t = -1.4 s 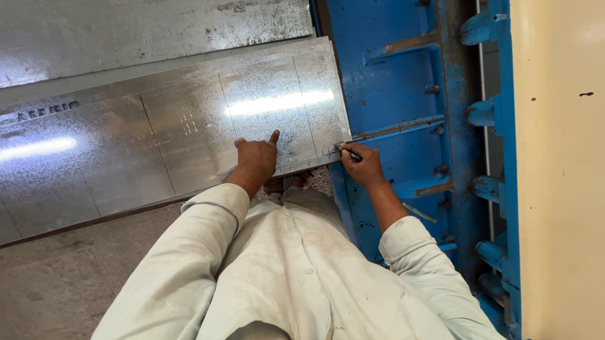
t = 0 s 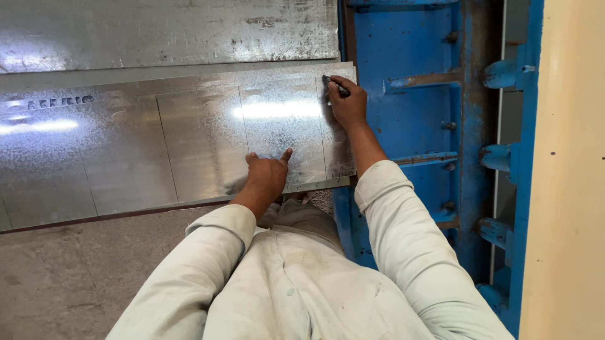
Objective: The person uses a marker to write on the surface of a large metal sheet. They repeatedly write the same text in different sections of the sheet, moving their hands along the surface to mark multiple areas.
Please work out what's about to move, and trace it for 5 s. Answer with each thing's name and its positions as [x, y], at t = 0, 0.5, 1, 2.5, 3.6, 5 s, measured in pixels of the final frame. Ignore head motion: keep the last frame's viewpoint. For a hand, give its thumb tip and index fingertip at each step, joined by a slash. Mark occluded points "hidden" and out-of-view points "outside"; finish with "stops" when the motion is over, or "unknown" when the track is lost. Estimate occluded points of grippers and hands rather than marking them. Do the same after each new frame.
black marker: [338, 88] [339, 90] [344, 86] [352, 78] [376, 169] [498, 233]
long metal sheet with scribed lines: [175, 144] [175, 144] [175, 144] [175, 144] [164, 159] [243, 159]
left hand: [272, 174]/[288, 147] [271, 175]/[287, 148] [269, 179]/[285, 149] [268, 178]/[284, 149] [274, 185]/[278, 165] [341, 233]/[335, 215]
right hand: [330, 83]/[330, 78] [332, 83]/[331, 81] [336, 81]/[334, 78] [344, 75]/[342, 76] [366, 165]/[363, 161] [479, 226]/[491, 230]

